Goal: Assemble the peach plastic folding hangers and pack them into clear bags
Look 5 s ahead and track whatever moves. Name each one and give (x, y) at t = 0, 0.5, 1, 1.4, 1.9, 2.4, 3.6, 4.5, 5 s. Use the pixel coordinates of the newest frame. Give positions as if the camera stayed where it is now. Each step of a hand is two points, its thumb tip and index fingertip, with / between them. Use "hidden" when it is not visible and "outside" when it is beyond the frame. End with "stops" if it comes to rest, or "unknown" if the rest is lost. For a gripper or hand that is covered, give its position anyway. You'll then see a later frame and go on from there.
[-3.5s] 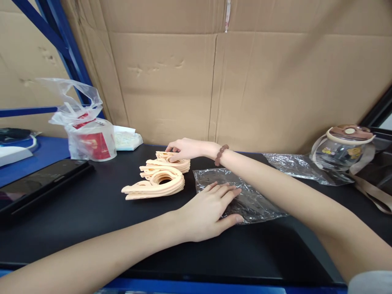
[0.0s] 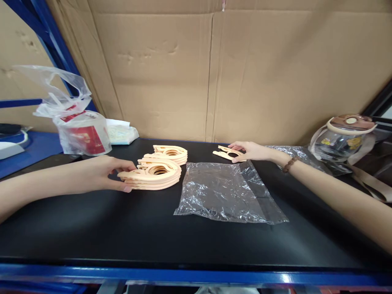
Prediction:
peach folding hanger: (230, 153) (250, 149) (273, 175) (256, 177) (261, 171) (248, 179) (215, 171) (216, 175) (216, 175)
clear plastic bag: (227, 192) (227, 192) (230, 192) (231, 192) (233, 195) (235, 198) (229, 192) (236, 199) (241, 202)
right hand: (233, 161)/(227, 148) (253, 157)/(245, 141) (284, 184)/(259, 161) (267, 189)/(245, 161) (268, 181)/(249, 153) (264, 188)/(245, 158) (240, 180)/(233, 154) (249, 168)/(235, 153) (220, 146)/(212, 142)

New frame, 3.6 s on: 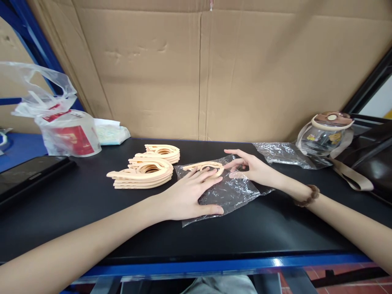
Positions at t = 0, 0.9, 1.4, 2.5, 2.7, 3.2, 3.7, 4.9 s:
peach folding hanger: (162, 149) (162, 149) (162, 149) (192, 134) (233, 147) (280, 185) (245, 201) (213, 200)
clear plastic bag: (220, 189) (227, 195) (230, 197) (226, 189) (228, 190) stops
left hand: (224, 214)/(223, 178) (226, 225)/(229, 184) (248, 291)/(253, 240) (224, 227)/(237, 201) (222, 226)/(236, 200) (198, 218)/(204, 179) (199, 219)/(200, 177) (207, 212)/(208, 182)
right hand: (230, 176)/(224, 152) (239, 164)/(226, 151) (211, 144)/(203, 140) (200, 144)/(197, 124) (244, 155)/(239, 133) (296, 195)/(282, 171) (267, 211)/(249, 176) (242, 150)/(236, 143)

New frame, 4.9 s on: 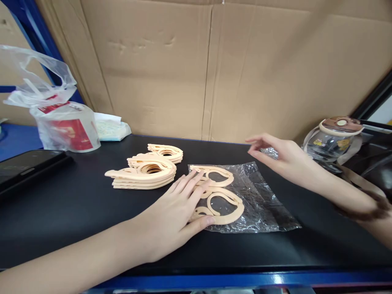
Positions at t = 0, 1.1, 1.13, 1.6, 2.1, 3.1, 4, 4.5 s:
peach folding hanger: (165, 149) (176, 142) (181, 140) (284, 163) (270, 169) (245, 178) (222, 175) (220, 175)
clear plastic bag: (237, 198) (239, 199) (239, 199) (239, 199) (231, 199) (244, 202) (242, 199) (241, 200)
left hand: (213, 219)/(214, 185) (216, 208)/(217, 186) (216, 207)/(217, 186) (216, 203)/(220, 179) (246, 169)/(248, 179) (221, 185)/(211, 165) (218, 197)/(210, 172) (214, 178)/(208, 164)
right hand: (252, 152)/(245, 144) (185, 151)/(178, 131) (189, 149)/(184, 130) (296, 176)/(292, 153) unknown

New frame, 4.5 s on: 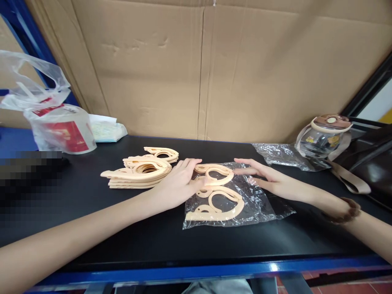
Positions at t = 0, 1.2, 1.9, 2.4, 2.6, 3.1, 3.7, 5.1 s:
peach folding hanger: (162, 153) (162, 153) (190, 138) (286, 182) (285, 199) (258, 200) (244, 206) (218, 206)
left hand: (208, 176)/(203, 163) (221, 197)/(214, 170) (218, 195)/(214, 169) (221, 199)/(217, 170) (221, 200)/(217, 170) (219, 197)/(218, 169) (206, 234)/(206, 178) (206, 246)/(213, 192)
right hand: (250, 179)/(235, 160) (173, 163)/(162, 144) (201, 149)/(196, 129) (302, 199)/(297, 173) (304, 213)/(292, 184) (283, 211)/(267, 186) (277, 219)/(258, 188) (196, 156)/(188, 151)

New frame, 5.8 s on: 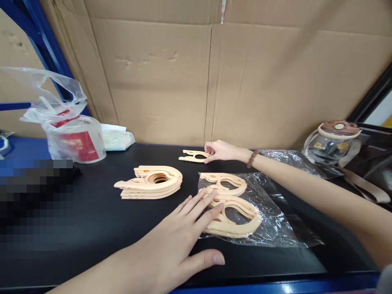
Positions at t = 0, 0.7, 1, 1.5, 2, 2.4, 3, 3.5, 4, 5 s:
peach folding hanger: (224, 183) (224, 183) (224, 183) (224, 183) (224, 183) (224, 183) (228, 190) (218, 218) (228, 214) (229, 219)
peach folding hanger: (233, 216) (233, 216) (233, 216) (233, 216) (233, 216) (233, 216) (270, 236) (280, 244) (287, 228) (298, 240)
peach folding hanger: (195, 156) (294, 172) (308, 204) (275, 199) (247, 195) (241, 196) (246, 211) (247, 227) (255, 214) (262, 221)
clear plastic bag: (251, 210) (258, 210) (260, 208) (259, 209) (254, 205) (252, 204) (258, 219) (252, 227) (261, 219) (269, 232)
left hand: (218, 259)/(226, 204) (221, 237)/(224, 189) (227, 225)/(226, 185) (228, 228)/(226, 186) (232, 230)/(228, 188) (230, 229)/(225, 186) (280, 262)/(245, 213) (226, 174)/(221, 164) (224, 175)/(231, 173) (238, 240)/(237, 198)
right hand: (204, 163)/(207, 155) (314, 181)/(320, 171) (332, 214)/(343, 205) (298, 210)/(315, 200) (268, 204)/(275, 188) (260, 207)/(260, 187) (266, 160)/(263, 155) (273, 191)/(259, 167) (277, 183)/(273, 181) (318, 225)/(281, 206)

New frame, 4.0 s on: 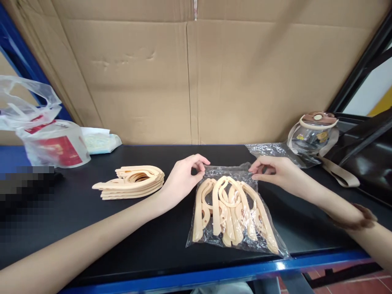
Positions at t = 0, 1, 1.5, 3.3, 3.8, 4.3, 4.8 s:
peach folding hanger: (257, 216) (263, 226) (271, 244) hidden hidden hidden hidden
peach folding hanger: (230, 206) (233, 212) (237, 223) hidden hidden hidden hidden
clear plastic bag: (233, 211) (236, 222) (239, 229) (199, 152) (204, 152) stops
clear plastic bag: (276, 153) (276, 153) (276, 153) (276, 153) (273, 157) (249, 191) (208, 222)
left hand: (203, 172)/(209, 169) (207, 231)/(211, 192) (233, 225)/(232, 195) (120, 203)/(150, 154) (130, 193)/(152, 159) (134, 185)/(154, 150) (210, 256)/(208, 200)
right hand: (252, 176)/(250, 174) (289, 212)/(254, 197) (255, 215)/(229, 200) (206, 160)/(207, 154) (266, 157)/(272, 162) (265, 206)/(251, 200) (246, 206)/(226, 202)

